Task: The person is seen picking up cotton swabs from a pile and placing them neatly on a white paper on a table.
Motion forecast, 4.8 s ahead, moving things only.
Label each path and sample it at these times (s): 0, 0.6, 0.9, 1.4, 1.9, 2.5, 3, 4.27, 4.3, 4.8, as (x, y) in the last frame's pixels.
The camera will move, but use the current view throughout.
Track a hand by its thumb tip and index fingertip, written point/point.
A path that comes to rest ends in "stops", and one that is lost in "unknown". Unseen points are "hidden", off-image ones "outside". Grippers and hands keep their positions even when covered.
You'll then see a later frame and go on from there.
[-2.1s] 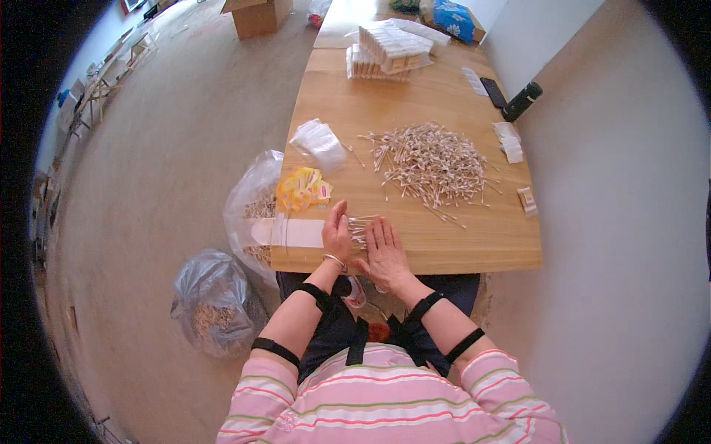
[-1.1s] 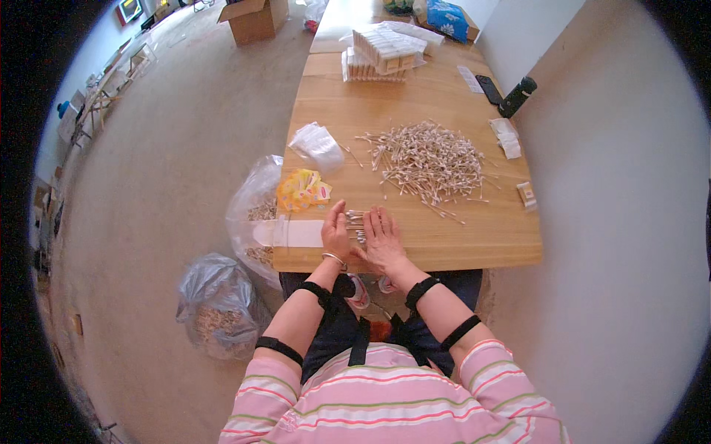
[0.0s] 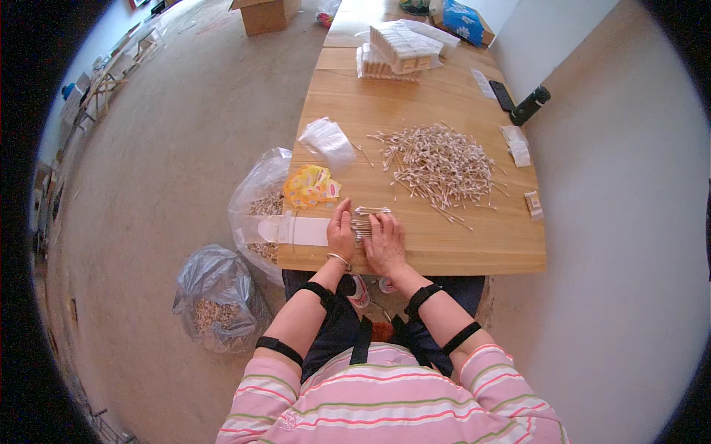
bunch of cotton swabs: (363, 226) (361, 234) (365, 234) (356, 239) (355, 241) (362, 236) stops
left hand: (344, 210)/(348, 200) (342, 210)/(346, 199) (341, 218)/(345, 208) (322, 219)/(339, 208) (329, 218)/(335, 208) (339, 219)/(344, 207) (332, 216)/(342, 206) (338, 215)/(343, 205) (337, 216)/(342, 206) (361, 269)/(359, 243)
right hand: (364, 240)/(372, 215) (368, 236)/(371, 217) (380, 227)/(384, 207) (351, 264)/(362, 228) (349, 265)/(361, 229) (370, 230)/(378, 208) (364, 252)/(376, 220) (351, 262)/(372, 222) (350, 262)/(371, 222) (360, 260)/(372, 222)

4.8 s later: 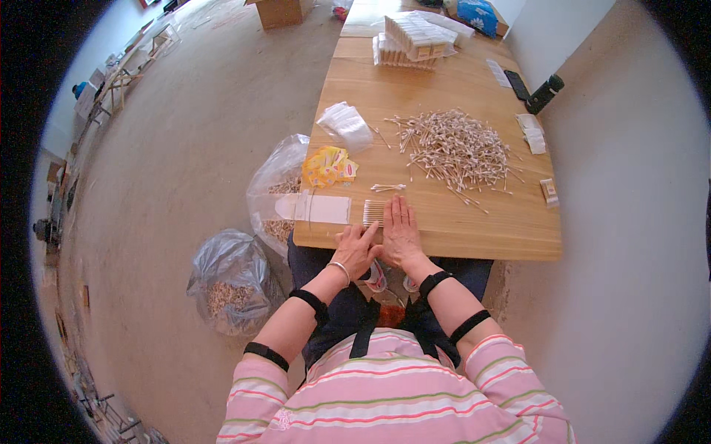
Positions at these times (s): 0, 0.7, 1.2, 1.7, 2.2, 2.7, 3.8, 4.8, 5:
bunch of cotton swabs: (375, 213) (375, 212) (375, 212) (376, 212) (376, 213) (377, 214) (374, 217) (329, 210) (327, 210)
left hand: (378, 249)/(376, 223) (381, 245)/(374, 219) (383, 243)/(374, 217) (384, 237)/(374, 212) (377, 232)/(371, 210) (375, 236)/(372, 203) (359, 209)/(357, 196) (313, 196)/(321, 188) (313, 196)/(320, 186)
right hand: (377, 241)/(390, 202) (379, 237)/(391, 200) (379, 235)/(390, 201) (378, 236)/(390, 201) (376, 234)/(390, 202) (370, 244)/(391, 202) (364, 239)/(388, 203) (323, 225)/(338, 197) (324, 226)/(338, 198)

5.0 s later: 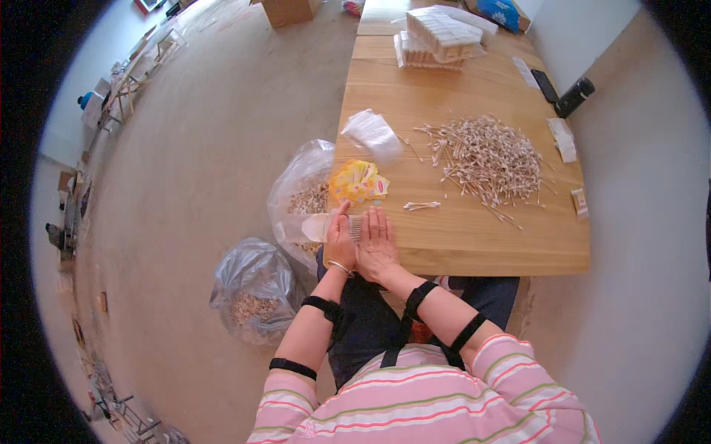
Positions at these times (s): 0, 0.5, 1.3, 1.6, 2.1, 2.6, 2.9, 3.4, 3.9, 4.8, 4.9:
bunch of cotton swabs: (357, 228) (354, 228) (332, 227) (320, 228) (322, 228) (331, 226) stops
yellow and red paper label: hidden hidden hidden hidden hidden hidden hidden (392, 188) (346, 224) (330, 228) (330, 226)
left hand: (341, 214)/(348, 203) (324, 234)/(323, 202) (323, 241)/(320, 208) (309, 221)/(294, 209) (321, 212)/(322, 215) (316, 210)/(317, 215) stops
right hand: (354, 244)/(368, 214) (348, 249)/(365, 214) (326, 249)/(344, 215) (317, 248)/(336, 213) (321, 250)/(335, 212) (399, 207)/(401, 189) (382, 192)/(384, 175) (392, 187)/(390, 177) (351, 218)/(352, 217) (345, 216)/(342, 206) (375, 207)/(371, 198)

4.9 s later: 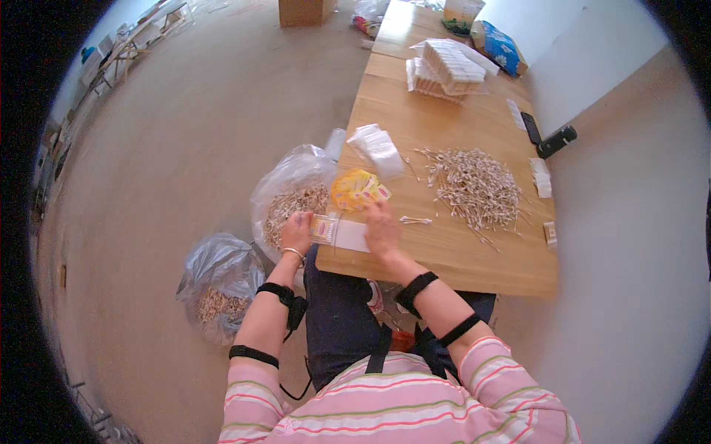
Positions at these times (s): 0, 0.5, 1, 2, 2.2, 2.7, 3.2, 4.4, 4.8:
small bunch of cotton swabs: (416, 221) (412, 244) (431, 256) (431, 251) (424, 248) (425, 247) (424, 247) (412, 246) (413, 244)
left hand: (311, 212)/(309, 216) (394, 249)/(399, 233) (407, 254)/(409, 251) (410, 255)/(415, 238) (408, 257)/(411, 234) (411, 257)/(412, 231) unknown
right hand: (371, 216)/(368, 207) (416, 248)/(415, 245) (481, 240)/(486, 234) (433, 215)/(433, 212) (426, 232)/(423, 229) (431, 239)/(426, 229) (430, 245)/(435, 228) (398, 266)/(414, 235) (397, 265)/(414, 232)

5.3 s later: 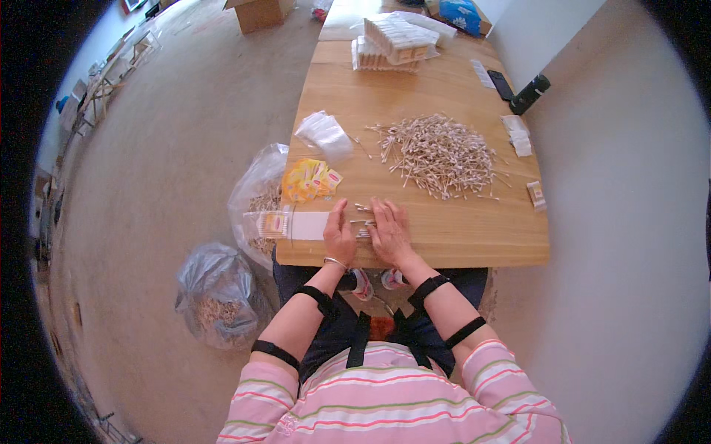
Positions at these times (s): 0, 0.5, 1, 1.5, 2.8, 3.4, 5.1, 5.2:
right hand: (371, 228)/(375, 201) (382, 213)/(386, 192) (377, 225)/(375, 203) (382, 217)/(384, 196) (380, 214)/(378, 208) (373, 220)/(374, 202) (371, 223)/(381, 201) (371, 226)/(382, 203)

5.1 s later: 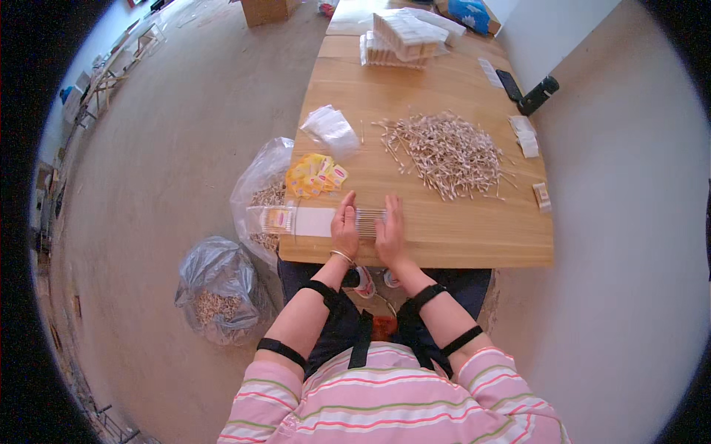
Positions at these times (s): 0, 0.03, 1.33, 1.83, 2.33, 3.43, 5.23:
small bunch of cotton swabs: (370, 223) (371, 222) (363, 220) (363, 221) (362, 220) (365, 220) (331, 223)
left hand: (348, 204)/(351, 193) (348, 204)/(351, 193) (368, 256)/(364, 230) (372, 255)/(362, 228) (374, 250)/(362, 224) (366, 239)/(361, 216) (315, 208)/(320, 196)
right hand: (375, 221)/(385, 198) (374, 224)/(386, 200) (367, 243)/(377, 208) unknown

